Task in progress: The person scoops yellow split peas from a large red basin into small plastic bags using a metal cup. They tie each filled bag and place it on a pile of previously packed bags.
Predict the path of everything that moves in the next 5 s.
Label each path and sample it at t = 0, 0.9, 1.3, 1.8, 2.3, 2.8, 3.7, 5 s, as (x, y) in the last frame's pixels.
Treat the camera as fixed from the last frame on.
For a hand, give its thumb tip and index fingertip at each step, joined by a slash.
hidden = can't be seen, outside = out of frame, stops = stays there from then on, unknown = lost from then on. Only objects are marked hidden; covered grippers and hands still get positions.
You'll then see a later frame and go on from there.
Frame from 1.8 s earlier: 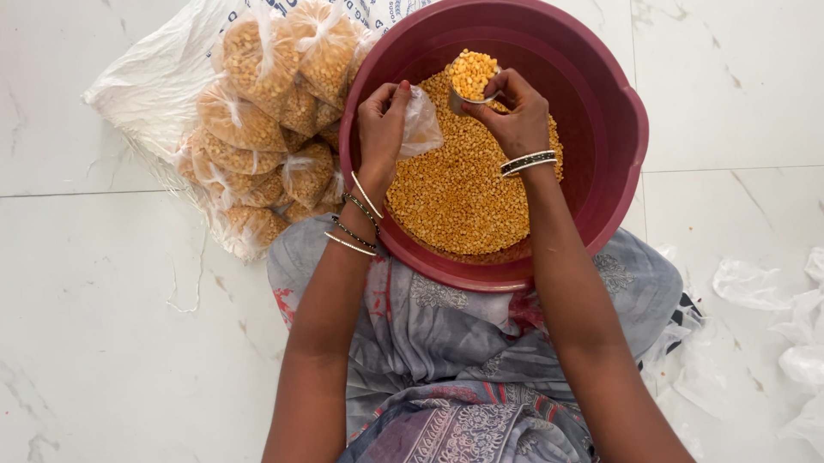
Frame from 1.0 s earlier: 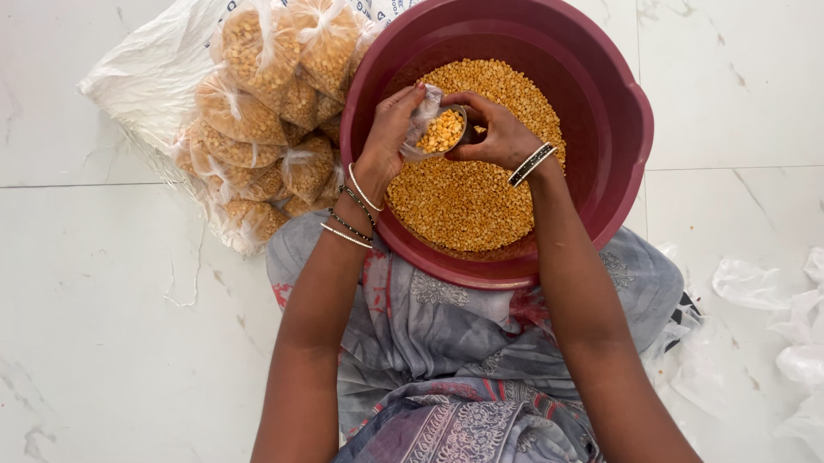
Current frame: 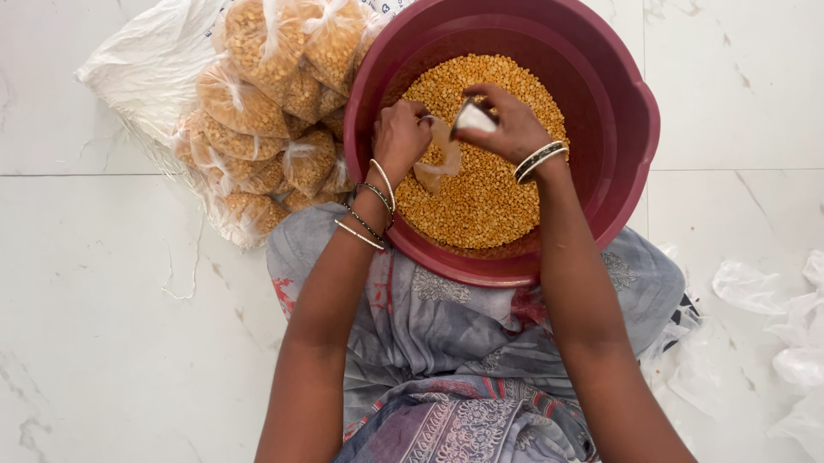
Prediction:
small metal cup: (474, 121) (474, 135) (470, 87) (486, 69) (447, 131) (444, 127) (476, 143) (473, 177)
small clear plastic bag: (435, 157) (433, 138) (433, 141) (433, 143) (429, 147) (422, 149) (430, 145) (439, 137)
left hand: (430, 118)/(429, 115) (432, 100)/(428, 99) (435, 105)/(429, 110) (432, 100)/(426, 101) (428, 98)/(427, 98) (425, 100)/(423, 98) (413, 100)/(421, 99) (415, 97)/(422, 91)
right hand: (454, 146)/(463, 99) (463, 136)/(483, 129) (468, 109)/(482, 103) (477, 91)/(506, 76) (453, 158)/(454, 105) (434, 151)/(448, 105) (463, 125)/(472, 96) (462, 123)/(466, 112)

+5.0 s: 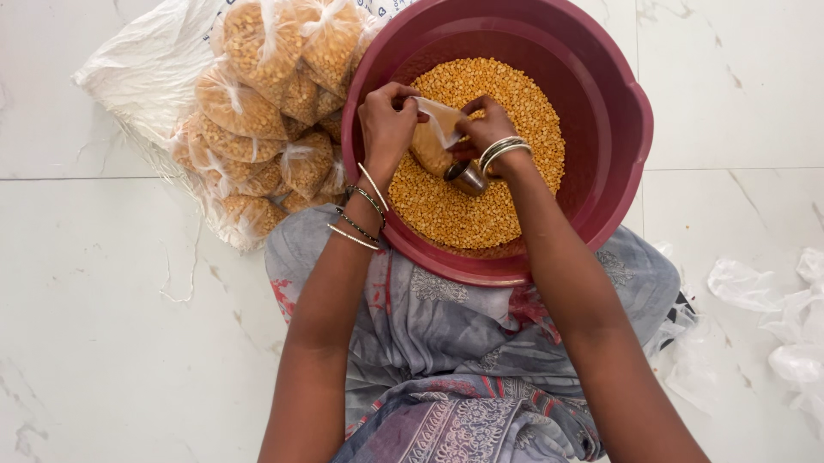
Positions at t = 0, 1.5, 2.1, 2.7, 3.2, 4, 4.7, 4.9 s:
small clear plastic bag: (435, 139) (427, 151) (430, 167) (436, 144) (433, 155) (448, 142) (436, 162) (427, 165)
left hand: (410, 100)/(417, 94) (411, 103)/(423, 115) (429, 121)/(435, 136) (438, 104)/(437, 119) (439, 118)/(438, 128) (446, 119)/(426, 127) (426, 145)/(414, 155) (423, 122)/(424, 138)
right hand: (458, 125)/(462, 113) (444, 165)/(451, 164) (434, 154)/(442, 139) (455, 95)/(453, 99) (449, 124)/(446, 113) (465, 117)/(470, 114) (460, 159)/(456, 153) (448, 163)/(447, 162)

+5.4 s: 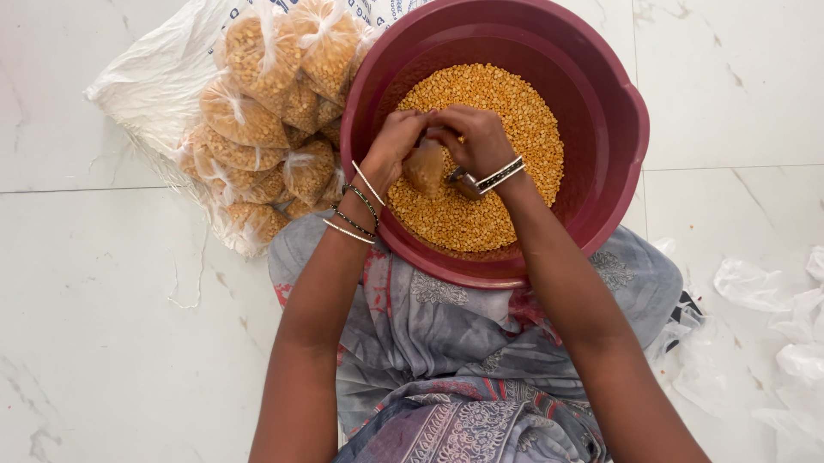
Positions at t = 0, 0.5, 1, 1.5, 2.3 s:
small clear plastic bag: (424, 165) (428, 142) (440, 145) (446, 152) (443, 142)
left hand: (431, 112)/(433, 123) (435, 97)/(435, 113) (444, 124)/(429, 126) (441, 134)/(432, 127) (440, 133)/(431, 120)
right hand: (430, 135)/(430, 125) (443, 108)/(443, 104) (449, 108)/(449, 110) (446, 123)/(444, 125) (442, 133)/(440, 103)

